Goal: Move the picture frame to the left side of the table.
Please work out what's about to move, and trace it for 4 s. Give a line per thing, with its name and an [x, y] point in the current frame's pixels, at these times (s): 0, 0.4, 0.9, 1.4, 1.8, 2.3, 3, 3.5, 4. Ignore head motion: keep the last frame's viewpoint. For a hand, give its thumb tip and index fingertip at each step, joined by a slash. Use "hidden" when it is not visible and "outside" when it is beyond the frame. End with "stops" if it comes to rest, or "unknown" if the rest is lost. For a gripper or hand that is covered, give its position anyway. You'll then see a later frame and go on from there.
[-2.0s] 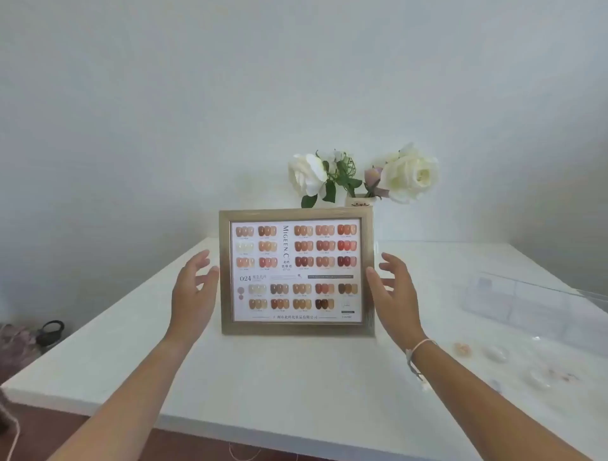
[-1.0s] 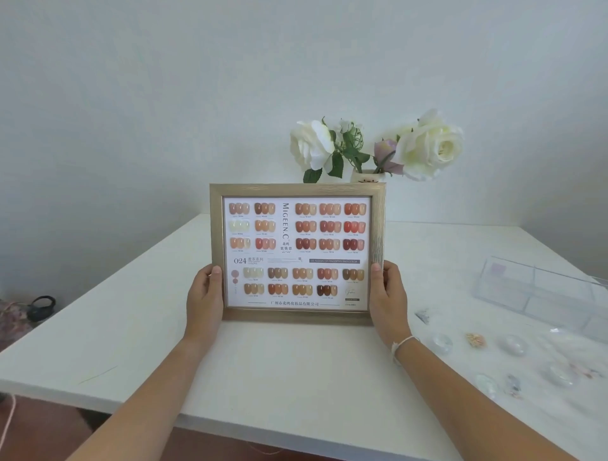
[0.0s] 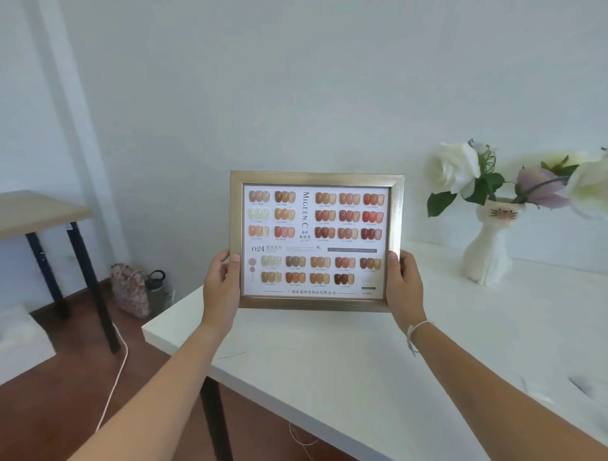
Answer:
gold picture frame with nail color chart: [315, 241] [306, 227] [328, 216] [339, 218] [339, 217] [339, 218] [332, 217] stops
left hand: [234, 257]/[240, 249] [237, 240]/[239, 233] [273, 224]/[275, 218] [286, 223]/[288, 219] [286, 225]/[289, 221] [286, 226]/[289, 223] [275, 241]/[277, 237] [300, 275]/[304, 270] [439, 317]/[445, 316]
right hand: [392, 253]/[386, 253] [370, 234]/[364, 236] [380, 222]/[375, 224] [388, 224]/[383, 226] [388, 226]/[384, 225] [389, 228]/[386, 228] [406, 244]/[404, 245] [433, 282]/[429, 288] [575, 323]/[560, 330]

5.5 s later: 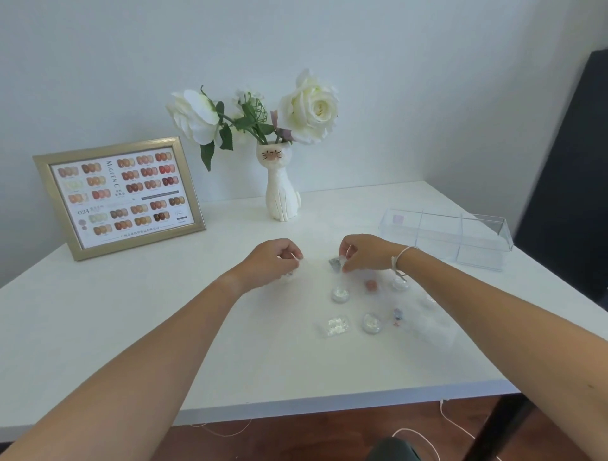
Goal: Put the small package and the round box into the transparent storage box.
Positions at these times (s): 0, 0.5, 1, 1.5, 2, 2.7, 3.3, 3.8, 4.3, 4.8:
small packet of silver charms: [291, 272] [340, 230] [391, 206] [392, 227] [392, 235] hidden hidden hidden hidden hidden
small packet of dark silver charms: [337, 263] [397, 215] [432, 201] [424, 207] [399, 219] [392, 240] stops
small packet of shiny rhinestones: [335, 326] [335, 326] [335, 326] [335, 326] [335, 326] [335, 326] [335, 326] [324, 325] [325, 291] [362, 228]
small packet of orange charms: [371, 285] [371, 285] [371, 285] [371, 285] [371, 285] [371, 285] [371, 285] [371, 274] [371, 261] hidden
left hand: [297, 261]/[301, 260] [337, 217]/[341, 214] [387, 190]/[391, 190] [392, 211]/[396, 214] [368, 212]/[374, 210] [329, 299]/[337, 299] [330, 330]/[334, 315] [318, 317]/[330, 309] [310, 283]/[320, 286] [352, 213]/[366, 213]
right hand: [345, 268]/[342, 259] [404, 214]/[396, 204] [440, 199]/[433, 190] [432, 203]/[428, 190] [408, 211]/[408, 206] [392, 221]/[386, 221] [372, 300]/[361, 279] [369, 296]/[364, 287] [368, 268]/[373, 261] [412, 204]/[415, 200]

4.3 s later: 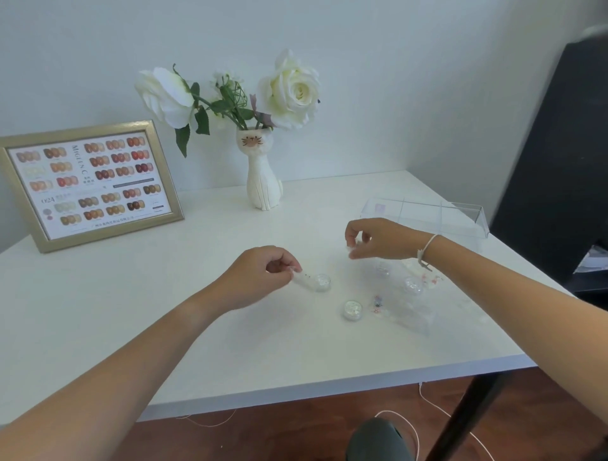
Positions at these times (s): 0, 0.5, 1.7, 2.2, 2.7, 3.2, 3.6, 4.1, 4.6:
small packet of shiny rhinestones: [306, 279] [343, 215] [375, 229] hidden hidden hidden hidden hidden hidden
small packet of orange charms: [352, 249] hidden [396, 197] [376, 227] stops
small round clear box: [322, 282] [322, 282] [322, 282] [322, 282] [322, 282] [323, 280] [354, 236] [412, 198] [410, 219]
small round clear box: [384, 269] [384, 269] [384, 269] [384, 269] [384, 269] [383, 263] [423, 221] [456, 191] [451, 195]
left hand: [291, 271]/[301, 274] [334, 200]/[347, 200] [370, 199]/[380, 197] [344, 219]/[356, 215] [329, 281]/[336, 271] [326, 283]/[335, 280] [359, 239]/[364, 234] [417, 199]/[418, 198] [415, 214]/[413, 211]
right hand: [349, 255]/[354, 249] [393, 192]/[396, 187] [406, 186]/[402, 187] [393, 198]/[389, 191] [376, 271]/[369, 256] [380, 269]/[373, 260] [421, 226]/[417, 219] [452, 191]/[456, 189] [446, 194]/[452, 193]

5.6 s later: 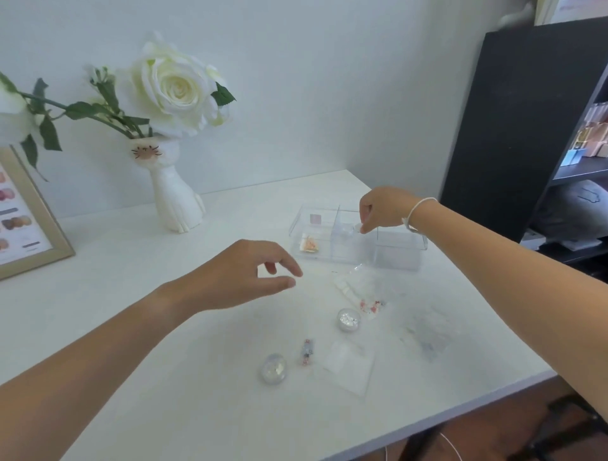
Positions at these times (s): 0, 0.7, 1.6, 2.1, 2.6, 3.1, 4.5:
small round clear box: [274, 369] [273, 367] [276, 330] [321, 252] [357, 233] [348, 245] hidden
small round clear box: [348, 320] [348, 320] [350, 316] [379, 249] [403, 205] [390, 211] [360, 248]
left hand: [295, 281]/[303, 278] [284, 383]/[295, 362] [286, 346]/[296, 327] [328, 258]/[333, 247] [351, 230]/[350, 226] [352, 245]/[349, 237] [299, 227]/[301, 213]
right hand: [361, 230]/[367, 224] [356, 216]/[356, 217] [343, 327]/[337, 308] [374, 255]/[368, 242] [395, 205]/[396, 198] [383, 211]/[385, 205] [356, 254]/[357, 242]

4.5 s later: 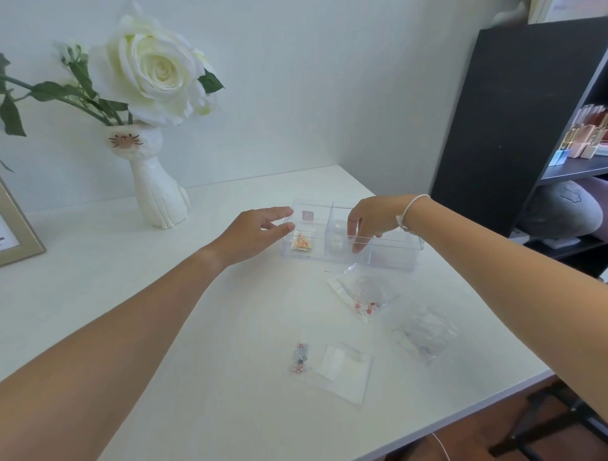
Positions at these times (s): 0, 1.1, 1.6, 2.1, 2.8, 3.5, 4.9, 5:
clear bag of blue and pink beads: [331, 368] [331, 368] [337, 369] [326, 350] [302, 277] [315, 263] [348, 206] [368, 199]
clear bag of red beads: [362, 294] [362, 294] [362, 294] [362, 294] [362, 294] [362, 294] [451, 215] [462, 209]
clear bag of translucent pieces: [425, 334] [425, 334] [433, 326] [446, 278] [397, 230] hidden hidden hidden
left hand: [292, 224]/[294, 210] [307, 278]/[316, 264] [331, 366]/[341, 348] [323, 350]/[322, 331] [299, 269]/[312, 261] [294, 256]/[296, 261] [334, 207]/[331, 207] [351, 203]/[349, 201]
right hand: [350, 252]/[351, 240] [414, 331]/[410, 301] [418, 327]/[413, 308] [434, 275]/[411, 257] [395, 205]/[376, 206] [367, 292]/[362, 280] [465, 214]/[471, 210] [475, 206]/[483, 202]

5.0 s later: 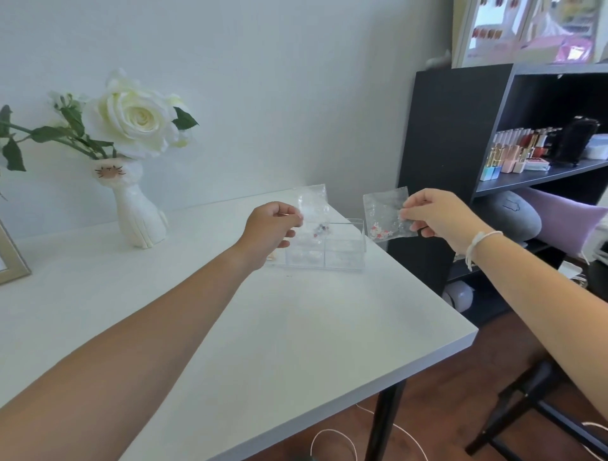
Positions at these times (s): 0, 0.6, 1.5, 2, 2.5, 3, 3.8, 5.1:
transparent three-compartment storage box: [312, 246] [312, 246] [312, 246] [312, 246] [305, 242] [284, 229] [256, 203] [252, 199]
clear bag of blue and pink beads: [314, 211] [340, 232] [345, 252] hidden hidden hidden hidden hidden
clear bag of red beads: [388, 216] [385, 205] [357, 226] [339, 253] stops
left hand: [301, 215]/[299, 213] [330, 223]/[329, 228] [254, 224]/[253, 219] [258, 237]/[251, 229] [262, 250]/[250, 230] [243, 240]/[244, 225] [226, 210]/[225, 208] [217, 219]/[203, 206]
right hand: [400, 213]/[403, 210] [397, 205]/[400, 199] [357, 225]/[362, 216] [359, 224]/[363, 228] [336, 254]/[342, 229] [316, 242]/[321, 217] [283, 207]/[289, 188] [292, 208]/[303, 187]

